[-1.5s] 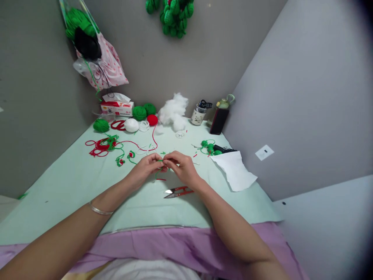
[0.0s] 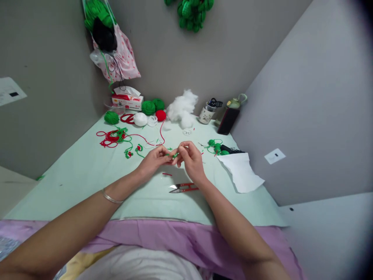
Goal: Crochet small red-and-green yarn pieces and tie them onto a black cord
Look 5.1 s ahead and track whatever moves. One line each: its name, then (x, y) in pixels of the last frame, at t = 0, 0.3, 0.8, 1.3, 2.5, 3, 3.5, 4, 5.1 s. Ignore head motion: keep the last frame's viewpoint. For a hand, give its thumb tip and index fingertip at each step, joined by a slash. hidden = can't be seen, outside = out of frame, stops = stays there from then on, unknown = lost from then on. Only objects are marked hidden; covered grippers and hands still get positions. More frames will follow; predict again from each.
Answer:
small green-and-red crochet piece with yarn tail: (173, 156) (167, 152) (163, 148) (163, 148) (170, 155) stops
left hand: (174, 156)/(169, 156) (171, 153)/(165, 151) (167, 150)/(161, 148) (167, 149)/(161, 148) (173, 157)/(169, 155) (172, 156)/(168, 149) (173, 157)/(171, 155) (174, 156)/(171, 153) (173, 157)/(174, 155)
right hand: (179, 147)/(178, 150) (178, 150)/(178, 155) (194, 146)/(194, 150) (202, 144)/(201, 148) (174, 158)/(170, 154) (172, 157)/(172, 154) (175, 156)/(173, 156) (176, 155)/(173, 154) (186, 148)/(179, 150)

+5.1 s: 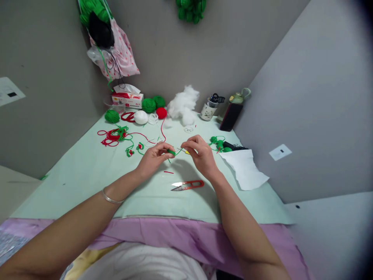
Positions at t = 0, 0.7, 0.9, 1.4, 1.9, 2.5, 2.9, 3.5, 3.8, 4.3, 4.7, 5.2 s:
small green-and-red crochet piece with yarn tail: (171, 152) (173, 154) (172, 153) (170, 156) (174, 159) (176, 162) (175, 158) stops
thin metal yarn needle: (180, 150) (179, 152) hidden hidden hidden (199, 136) (180, 153) (176, 155) (177, 154) (180, 155) stops
left hand: (174, 155)/(175, 153) (175, 156)/(175, 154) (175, 155)/(175, 154) (176, 159)/(170, 159) (174, 160)/(171, 160) (178, 165)/(177, 163) (177, 159)/(176, 158) (176, 155)/(174, 159) (177, 158)/(175, 159) stops
right hand: (187, 146)/(180, 148) (182, 151)/(177, 151) (180, 152)/(176, 150) (176, 155)/(171, 159) (177, 147)/(177, 152) (201, 135)/(201, 137) (183, 153)/(181, 155) (179, 156)/(175, 157) (181, 155)/(178, 156) (184, 155)/(180, 157) stops

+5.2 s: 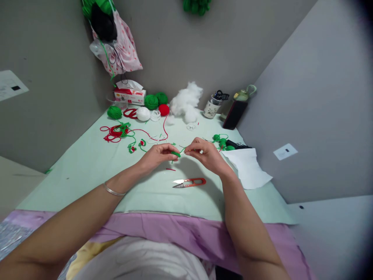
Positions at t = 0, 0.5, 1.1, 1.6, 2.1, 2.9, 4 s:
thin metal yarn needle: (183, 152) (182, 157) hidden hidden (202, 134) (182, 150) (182, 152)
right hand: (188, 152)/(184, 154) (185, 156)/(182, 158) (180, 155)/(176, 151) (182, 147)/(181, 151) (202, 134)/(200, 135) (188, 148)/(184, 150) (188, 150)/(183, 152)

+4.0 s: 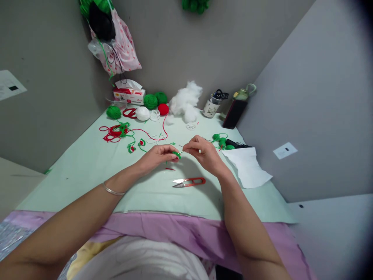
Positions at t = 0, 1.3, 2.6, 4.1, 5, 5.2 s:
right hand: (187, 149)/(182, 151) (195, 137)/(194, 143) (187, 151)/(183, 153) (184, 155)/(180, 158) (178, 154)/(172, 155) (184, 147)/(182, 150)

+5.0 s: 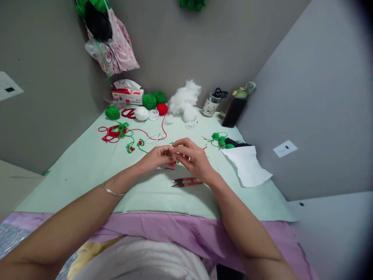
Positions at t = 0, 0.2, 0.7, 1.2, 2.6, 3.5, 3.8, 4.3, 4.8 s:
small green-and-red crochet piece with yarn tail: (176, 161) (175, 158) (176, 155) stops
thin metal yarn needle: hidden hidden (185, 141) (180, 148) (176, 148) (203, 128) (184, 141) (180, 148) (178, 150)
left hand: (178, 159)/(176, 157) (178, 158)/(176, 158) (176, 154)/(178, 154) (176, 153)/(177, 152) (176, 153)/(176, 153) (176, 155)/(176, 154) (175, 153)/(176, 150) (175, 152)/(177, 151) (175, 153)/(178, 153)
right hand: (176, 153)/(171, 155) (182, 146)/(180, 149) (189, 142)/(189, 144) (186, 149)/(182, 151) (177, 151)/(173, 149) (202, 131)/(202, 136) (190, 141)/(189, 143) (186, 146)/(181, 149) (184, 148)/(179, 151)

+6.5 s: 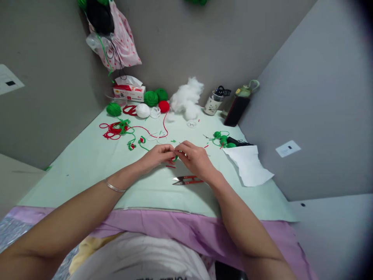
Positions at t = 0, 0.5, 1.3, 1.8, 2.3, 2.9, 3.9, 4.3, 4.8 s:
small green-and-red crochet piece with yarn tail: (175, 156) (177, 156) (174, 148) (174, 148) (174, 152) (175, 155) (173, 150) (172, 143) (171, 141)
thin metal yarn needle: hidden hidden (180, 144) (180, 145) (178, 149) hidden (197, 127) (195, 128) (178, 142)
left hand: (179, 153)/(177, 156) (179, 153)/(177, 159) (176, 145)/(177, 147) (176, 145)/(177, 147) (177, 148)/(178, 151) (178, 153)/(176, 155) (175, 146)/(176, 147) (176, 145)/(174, 145) (173, 142)/(173, 142)
right hand: (178, 152)/(175, 154) (179, 146)/(179, 149) (185, 145)/(183, 147) (185, 146)/(183, 149) (180, 148)/(180, 151) (177, 151)/(174, 153) (198, 133)/(198, 134) (196, 133)/(195, 134) (184, 145)/(180, 147)

